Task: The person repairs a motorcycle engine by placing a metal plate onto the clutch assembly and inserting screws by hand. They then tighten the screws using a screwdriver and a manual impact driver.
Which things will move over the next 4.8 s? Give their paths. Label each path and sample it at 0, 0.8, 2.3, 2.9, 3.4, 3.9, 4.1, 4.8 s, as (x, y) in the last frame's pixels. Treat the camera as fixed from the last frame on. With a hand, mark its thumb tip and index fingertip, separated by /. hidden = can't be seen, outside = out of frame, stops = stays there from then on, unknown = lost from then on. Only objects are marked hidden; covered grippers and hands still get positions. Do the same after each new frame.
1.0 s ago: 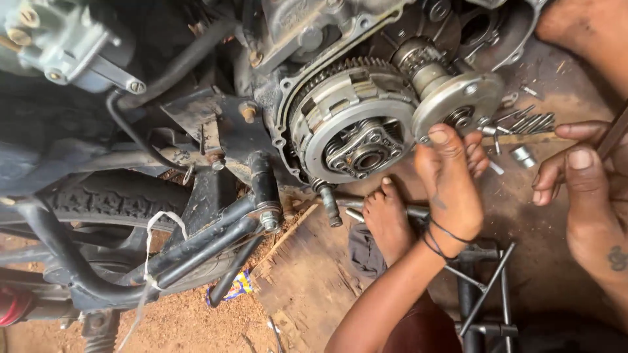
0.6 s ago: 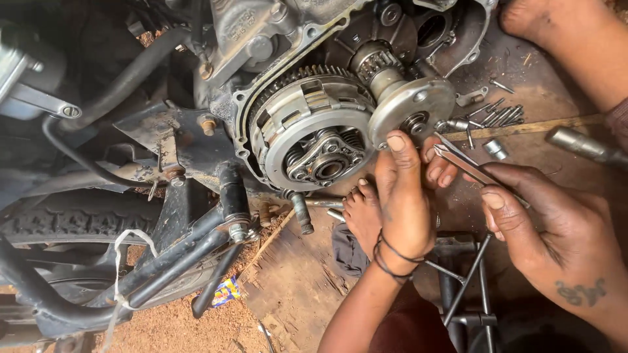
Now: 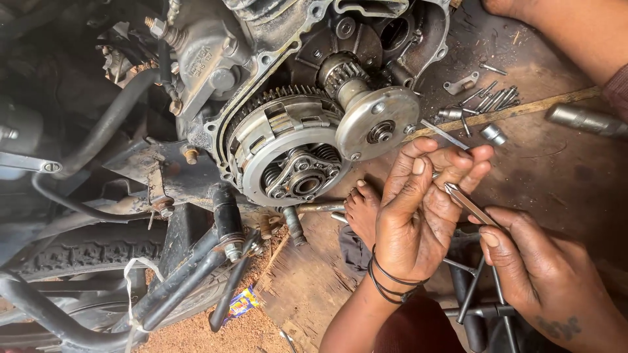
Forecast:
long screwdriver bit: (473, 207) (455, 194) (407, 167) (403, 162) (384, 149) (389, 154) (416, 153) (399, 187)
steel manual impact driver: (587, 121) (587, 121) (587, 121) (587, 121) (587, 121) (587, 121) (587, 121) (573, 142)
small silver screw: (436, 175) (435, 170) (363, 117) (365, 112) (353, 119) (362, 117) (382, 112) (360, 142)
left hand: (418, 162)/(435, 160) (418, 160)/(439, 159) (378, 128)/(419, 149) (391, 140)/(433, 140) (374, 131)/(423, 156) (401, 145)/(437, 177) (383, 143)/(454, 154) (471, 191)/(472, 178)
right hand: (487, 238)/(482, 213) (466, 220)/(473, 202) (420, 184)/(428, 169) (481, 177)/(480, 222) (460, 193)/(472, 204) (430, 206)/(465, 194) (470, 191)/(480, 201) (579, 164)/(588, 128)

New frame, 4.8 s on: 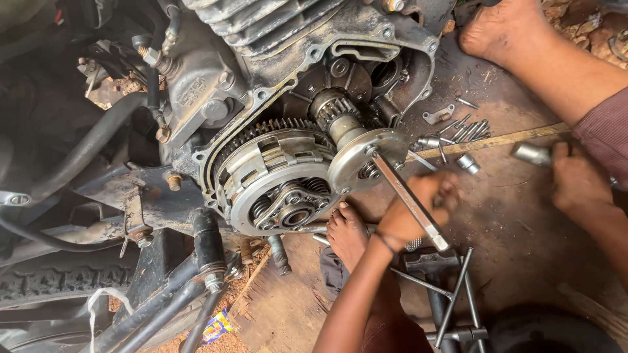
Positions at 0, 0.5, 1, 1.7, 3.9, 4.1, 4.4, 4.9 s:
steel manual impact driver: (549, 159) (495, 175) (497, 163) (597, 242) (491, 341) (475, 337) (421, 299) (472, 297)
dark steel socket: hidden (482, 223) (488, 204) hidden (423, 245) stops
left hand: (460, 206)/(460, 193) (508, 242)/(504, 233) (515, 207)/(510, 220) (472, 259)/(476, 255) (483, 266)/(463, 280) (445, 257)/(419, 271) (370, 232)/(326, 252) (369, 279)/(353, 249)
right hand: (556, 181)/(564, 147) (482, 173)/(482, 175) (476, 143)/(485, 141) (556, 211)/(561, 216) unknown

